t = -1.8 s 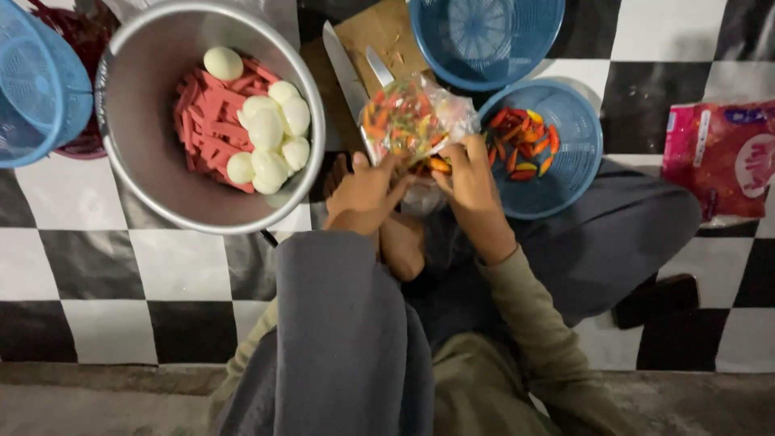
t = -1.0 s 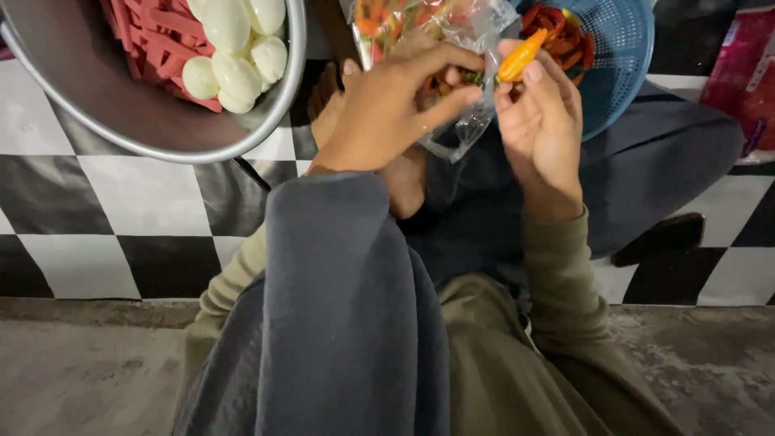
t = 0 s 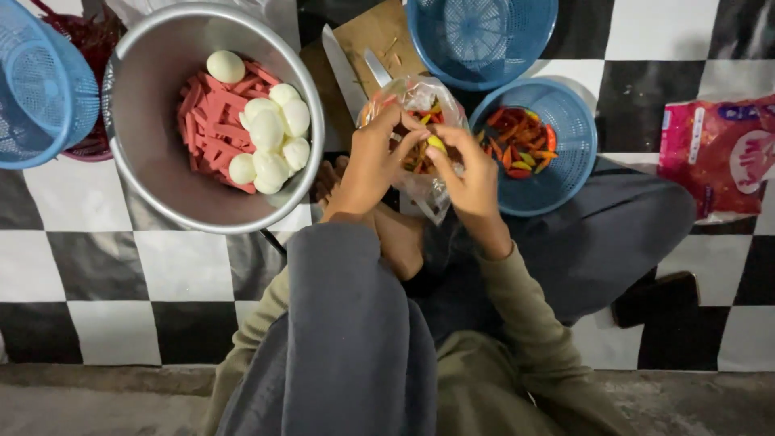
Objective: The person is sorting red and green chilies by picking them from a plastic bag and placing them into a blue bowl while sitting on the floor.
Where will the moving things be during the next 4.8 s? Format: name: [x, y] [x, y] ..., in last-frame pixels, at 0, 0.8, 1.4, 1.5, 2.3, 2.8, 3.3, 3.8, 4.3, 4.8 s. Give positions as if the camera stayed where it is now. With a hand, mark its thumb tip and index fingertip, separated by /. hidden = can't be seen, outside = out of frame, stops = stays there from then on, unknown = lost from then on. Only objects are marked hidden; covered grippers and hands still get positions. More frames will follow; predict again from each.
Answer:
clear plastic bag of chilies: [415, 139] [427, 137] [426, 135] [425, 133] [425, 133] [425, 133] [431, 136] [421, 132] [422, 126] [424, 126]
yellow chili: [436, 144] [490, 147] hidden hidden hidden hidden hidden hidden hidden hidden
red chili: hidden hidden hidden [449, 144] [483, 174] hidden hidden hidden hidden hidden
yellow chili: hidden hidden hidden hidden hidden hidden hidden hidden [449, 124] [447, 140]
left hand: [427, 133]/[419, 129] [422, 141]/[417, 124] [436, 132]/[435, 129] [438, 128]/[440, 126] [464, 181]/[465, 181] [544, 170]/[541, 168] [433, 134]/[433, 125] [408, 140]/[403, 125] [412, 118]/[415, 100] [438, 151]/[439, 143]
right hand: [423, 151]/[432, 131] [503, 142]/[488, 134] [471, 136]/[470, 124] [443, 150]/[454, 123] [495, 171]/[488, 161] [591, 159]/[583, 148] [452, 129]/[442, 124] [423, 162]/[426, 136] [445, 126]/[437, 110] [453, 142]/[457, 131]

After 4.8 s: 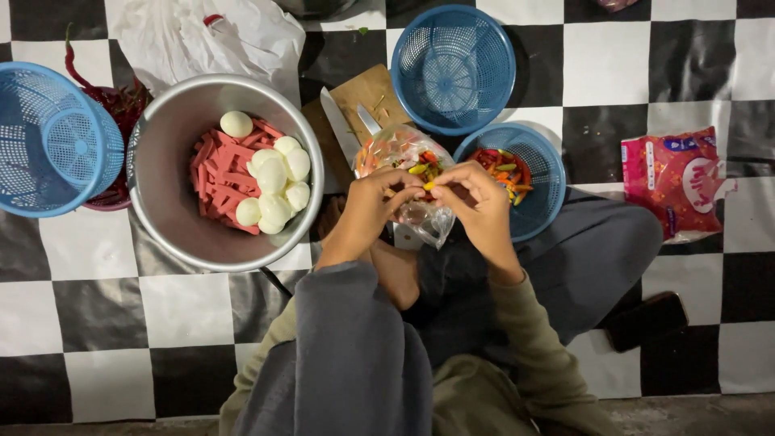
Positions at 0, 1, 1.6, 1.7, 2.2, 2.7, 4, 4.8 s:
yellow chili: [429, 187] [511, 194] hidden hidden hidden hidden hidden hidden
left hand: [422, 195]/[422, 189] [414, 180]/[413, 167] [440, 180]/[435, 168] [434, 180]/[431, 171] [438, 183]/[434, 188] [413, 195]/[404, 175] [430, 190]/[441, 203] [410, 181]/[414, 170]
right hand: [433, 188]/[436, 179] [492, 181]/[499, 171] [440, 176]/[437, 166] [443, 178]/[440, 170] [443, 182]/[452, 183] [488, 178]/[492, 172] [458, 175]/[448, 174] [417, 219]/[428, 207]

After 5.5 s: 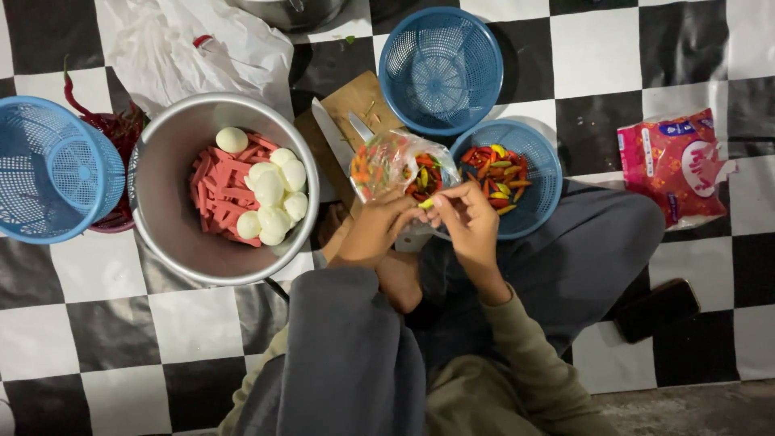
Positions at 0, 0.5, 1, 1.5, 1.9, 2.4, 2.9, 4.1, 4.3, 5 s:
yellow-green chili: [426, 203] [496, 190] hidden hidden hidden hidden hidden hidden hidden hidden
red chili: hidden hidden [423, 156] [429, 157] [429, 184] hidden hidden hidden hidden hidden
left hand: [421, 211]/[417, 220] [410, 203]/[402, 185] [397, 203]/[379, 141] [396, 177]/[382, 145] [411, 186]/[410, 194] [395, 176]/[391, 173] [407, 223]/[385, 150] [406, 211]/[400, 144] [409, 213]/[394, 145] [395, 180]/[387, 181]
right hand: [435, 197]/[437, 194] [473, 188]/[479, 179] [423, 167]/[422, 158] [421, 166]/[418, 152] [422, 191]/[419, 177] [483, 194]/[493, 177] [431, 194]/[452, 184] [420, 198]/[427, 160] [427, 207]/[445, 159] [450, 194]/[448, 172]

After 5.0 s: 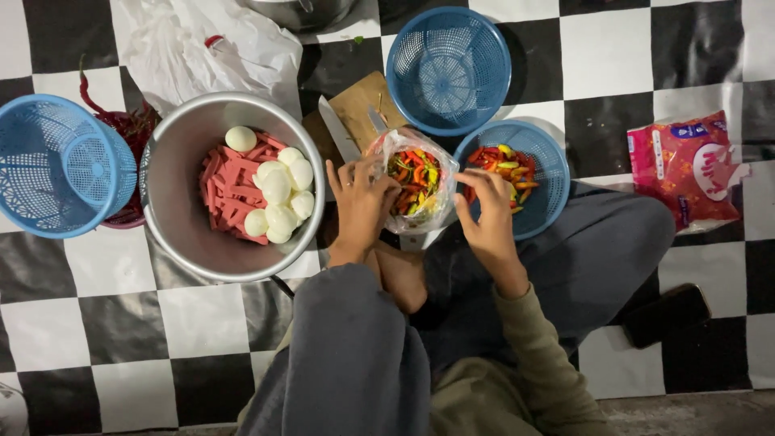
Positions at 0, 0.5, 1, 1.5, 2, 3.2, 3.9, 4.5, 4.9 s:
red chili: hidden [423, 191] [443, 223] hidden hidden hidden hidden hidden hidden
orange-red chili: hidden hidden hidden hidden [423, 175] [439, 230] hidden hidden hidden
red chili: hidden hidden hidden hidden hidden hidden hidden [419, 201] [452, 208]
left hand: [400, 183]/[391, 183] [412, 180]/[402, 181] [428, 233]/[432, 231] [420, 188]/[405, 173] [404, 186]/[400, 177] [434, 236]/[438, 241] [398, 196]/[396, 185] [415, 214]/[414, 210] [425, 231]/[420, 233]
right hand: [454, 196]/[452, 174] [437, 198]/[435, 176] [455, 212]/[441, 216] [466, 180]/[464, 172] [423, 177]/[426, 167] [442, 222]/[440, 223] [418, 182]/[410, 182] [419, 190]/[431, 195] [451, 193]/[448, 201]

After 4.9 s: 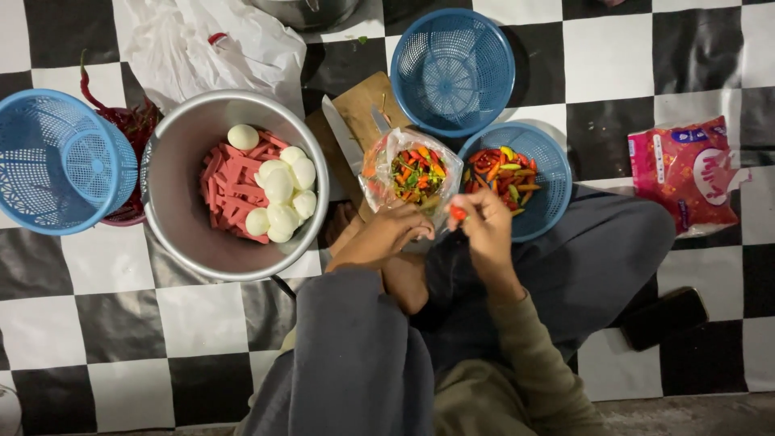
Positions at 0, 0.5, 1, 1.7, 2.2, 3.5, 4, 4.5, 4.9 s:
orange-red chili: hidden hidden [421, 185] [418, 212] [437, 210] hidden hidden hidden hidden
left hand: [430, 234]/[425, 236] [399, 194]/[403, 181] [393, 195]/[400, 188] [411, 211]/[405, 218] [427, 228]/[421, 233] [419, 209]/[416, 199] [408, 210]/[409, 204] [392, 198]/[396, 185] [404, 198]/[408, 185]
right hand: [457, 197]/[454, 205] [430, 184]/[431, 176] [423, 189]/[415, 156] [424, 211]/[431, 224] [431, 213]/[436, 232] [430, 206]/[425, 189] [460, 190]/[455, 185] [428, 169]/[442, 159] [428, 178]/[439, 183]

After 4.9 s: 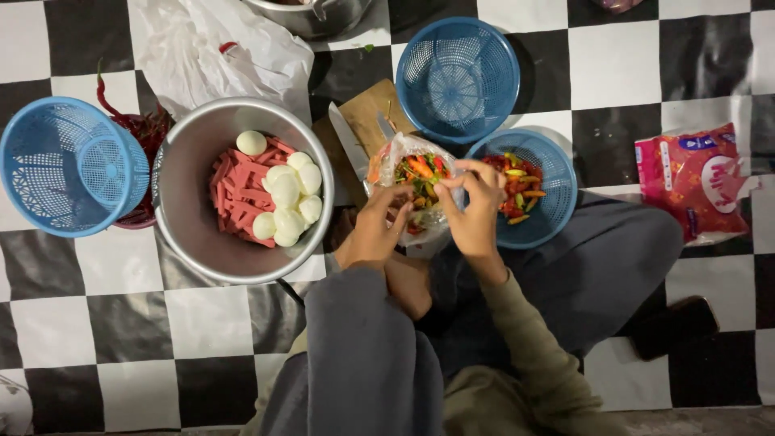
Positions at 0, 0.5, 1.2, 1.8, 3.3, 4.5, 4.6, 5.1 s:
slender orange chili: [420, 167] [420, 167] [413, 189] [428, 205] [453, 211] [453, 225] stops
left hand: [409, 205]/[412, 192] [414, 215]/[413, 214] [406, 200]/[416, 209] [416, 217]/[413, 216] [428, 229]/[431, 232] [420, 221]/[425, 221] [420, 219]/[427, 211] [423, 221]/[427, 220]
right hand: [433, 186]/[443, 191] [429, 204]/[436, 204] [414, 204]/[423, 210] [422, 227]/[437, 210] [490, 200]/[499, 180] [432, 229]/[441, 224] [430, 228]/[441, 223] [434, 232]/[446, 230]

